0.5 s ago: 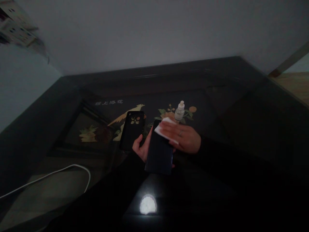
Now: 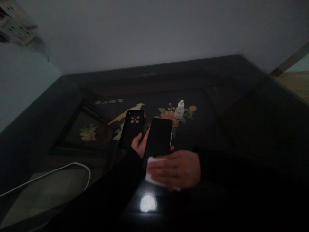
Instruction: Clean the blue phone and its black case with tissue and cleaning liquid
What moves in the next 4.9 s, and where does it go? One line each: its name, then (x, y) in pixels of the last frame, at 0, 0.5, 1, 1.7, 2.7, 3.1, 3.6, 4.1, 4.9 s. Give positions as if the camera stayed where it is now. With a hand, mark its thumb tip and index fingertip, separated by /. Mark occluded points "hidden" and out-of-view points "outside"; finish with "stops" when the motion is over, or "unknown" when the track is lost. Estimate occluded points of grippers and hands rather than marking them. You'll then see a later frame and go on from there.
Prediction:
blue phone: (158, 143) (159, 144) (159, 143) (158, 146) (159, 144) (162, 142) (164, 141) (164, 141) (161, 142)
white tissue: (158, 173) (160, 183) (162, 180) (168, 128) (162, 144) (158, 167) (155, 161) (155, 164) (159, 170)
right hand: (168, 178)/(154, 167) (168, 187)/(154, 177) (169, 191)/(154, 178) (173, 144)/(161, 134) (168, 158)/(157, 148) (167, 177)/(153, 165) (163, 171)/(150, 159) (163, 177)/(150, 166) (170, 190)/(154, 175)

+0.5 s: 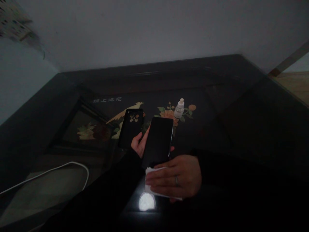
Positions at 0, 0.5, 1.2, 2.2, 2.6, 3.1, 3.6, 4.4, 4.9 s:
blue phone: (158, 143) (158, 143) (157, 146) (158, 144) (161, 142) (164, 140) (164, 141) (161, 141) (159, 145)
white tissue: (159, 182) (161, 179) (168, 127) (162, 144) (157, 167) (154, 160) (154, 164) (158, 170) (169, 127)
right hand: (168, 187)/(154, 177) (168, 191)/(154, 178) (172, 144)/(161, 133) (168, 158)/(156, 147) (167, 177)/(152, 164) (163, 171)/(149, 159) (162, 177)/(149, 165) (169, 189)/(153, 175) (172, 147)/(160, 136)

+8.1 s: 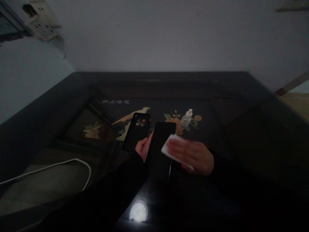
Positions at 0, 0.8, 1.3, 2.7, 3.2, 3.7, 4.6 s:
blue phone: (161, 150) (167, 148) (157, 153) (160, 161) (158, 157) stops
white tissue: (174, 150) (162, 170) (173, 163) (164, 157) (160, 166) (170, 166) (172, 196)
left hand: (148, 138)/(157, 130) (152, 141)/(162, 131) (147, 136)/(157, 132) (150, 138)/(163, 136) (154, 139)/(167, 137) (148, 134)/(168, 133) (148, 136)/(163, 130)
right hand: (183, 165)/(169, 152) (171, 183)/(159, 167) (183, 182)/(167, 162) (171, 163)/(158, 155) (168, 172)/(155, 167) (179, 170)/(164, 165) (179, 196)/(166, 192)

